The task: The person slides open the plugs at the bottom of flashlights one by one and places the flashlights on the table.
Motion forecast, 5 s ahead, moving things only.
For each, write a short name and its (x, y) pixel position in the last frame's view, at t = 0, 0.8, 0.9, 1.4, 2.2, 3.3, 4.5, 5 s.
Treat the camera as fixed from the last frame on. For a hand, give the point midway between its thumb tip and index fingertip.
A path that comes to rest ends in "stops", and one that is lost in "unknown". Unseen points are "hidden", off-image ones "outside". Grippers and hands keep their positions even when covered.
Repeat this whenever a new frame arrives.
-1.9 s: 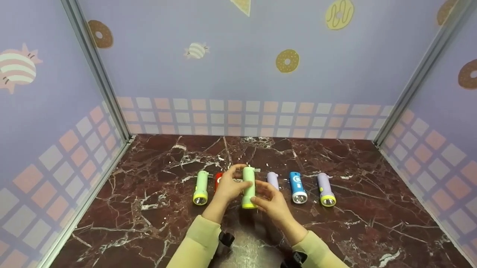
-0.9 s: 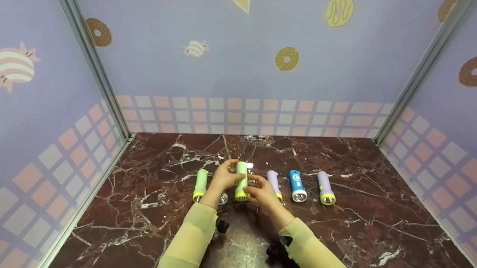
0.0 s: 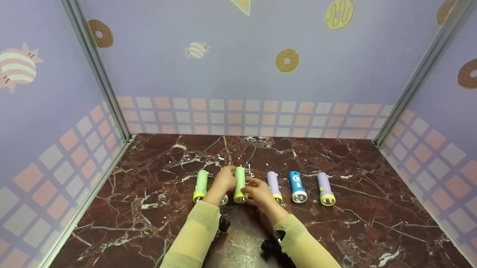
left hand: (232, 171) (235, 178) (235, 179) (235, 179) (238, 180) (249, 165) unknown
right hand: (240, 181) (240, 183) (240, 183) (240, 183) (242, 181) (263, 170) (274, 178) (274, 181)

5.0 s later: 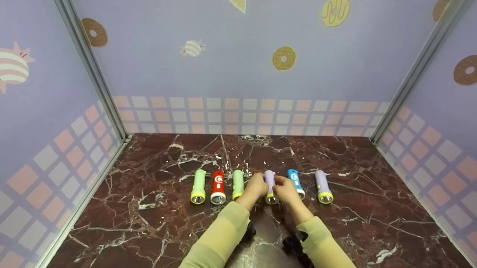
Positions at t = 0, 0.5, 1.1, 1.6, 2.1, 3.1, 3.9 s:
lavender flashlight with yellow rim: (271, 187) (269, 185) (267, 181) (264, 180) (263, 179) (262, 179) (256, 182)
right hand: (272, 179) (270, 177) (267, 174) (263, 172) (263, 172) (261, 173) (256, 175)

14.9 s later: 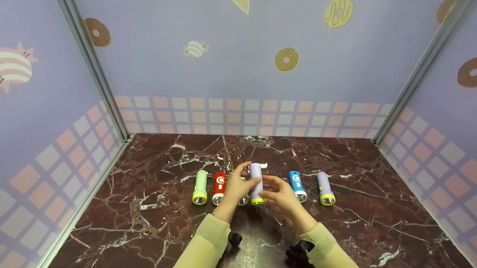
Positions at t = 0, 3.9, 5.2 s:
lavender flashlight with yellow rim: (256, 184) (265, 191) (262, 185)
left hand: (252, 168) (260, 182) (292, 183)
right hand: (258, 182) (268, 178) (298, 174)

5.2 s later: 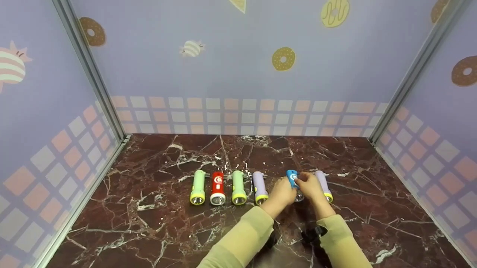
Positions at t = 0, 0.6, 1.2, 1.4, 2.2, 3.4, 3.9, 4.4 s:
blue flashlight with white emblem: (294, 185) (294, 185) (292, 184) (292, 183) (285, 177) (272, 174) (271, 175) (263, 183)
left hand: (289, 182) (291, 186) (290, 185) (288, 182) (280, 177) (267, 179) (265, 180) (256, 171)
right hand: (295, 173) (295, 177) (292, 178) (291, 176) (285, 171) (272, 170) (270, 171) (264, 176)

